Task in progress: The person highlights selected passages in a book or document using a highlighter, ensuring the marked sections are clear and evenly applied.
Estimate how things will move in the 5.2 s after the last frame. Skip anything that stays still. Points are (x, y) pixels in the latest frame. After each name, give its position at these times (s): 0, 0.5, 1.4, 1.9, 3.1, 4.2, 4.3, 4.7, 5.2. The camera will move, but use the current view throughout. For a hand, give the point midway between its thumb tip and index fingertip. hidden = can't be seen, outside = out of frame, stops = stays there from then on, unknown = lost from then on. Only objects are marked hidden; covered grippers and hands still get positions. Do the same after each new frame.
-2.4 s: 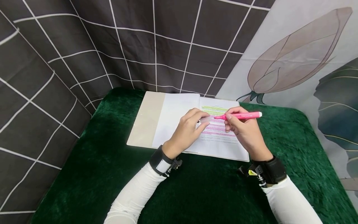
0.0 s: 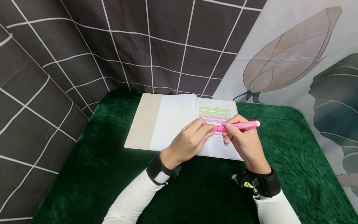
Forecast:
pink highlighter: (238, 126) (236, 127) (237, 128) (236, 128) (261, 114) (256, 121) stops
clear highlighter cap: (215, 129) (214, 129) (215, 129) (214, 129) (255, 129) (261, 137) stops
left hand: (217, 131) (215, 131) (217, 130) (216, 130) (192, 129) (171, 125) (171, 125) unknown
right hand: (229, 125) (226, 126) (225, 127) (225, 128) (260, 113) (260, 128) (260, 128) (259, 128) (259, 117)

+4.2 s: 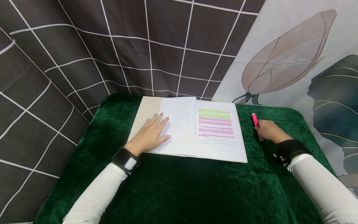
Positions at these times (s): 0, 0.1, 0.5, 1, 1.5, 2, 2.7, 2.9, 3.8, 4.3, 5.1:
right hand: (260, 129) (259, 129) (259, 129) (258, 118) (249, 121) (244, 126) (243, 129) stops

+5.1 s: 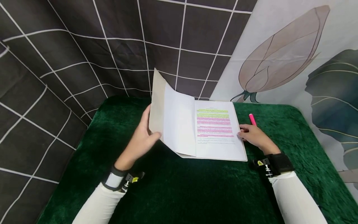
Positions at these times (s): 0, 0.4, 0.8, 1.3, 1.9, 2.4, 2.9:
beige folder with printed pages: (194, 126) (199, 126) (205, 127) (208, 127) (210, 121) (214, 119) (214, 122)
left hand: (159, 117) (177, 121) (191, 124) (196, 126) (208, 130) (222, 135) (229, 140)

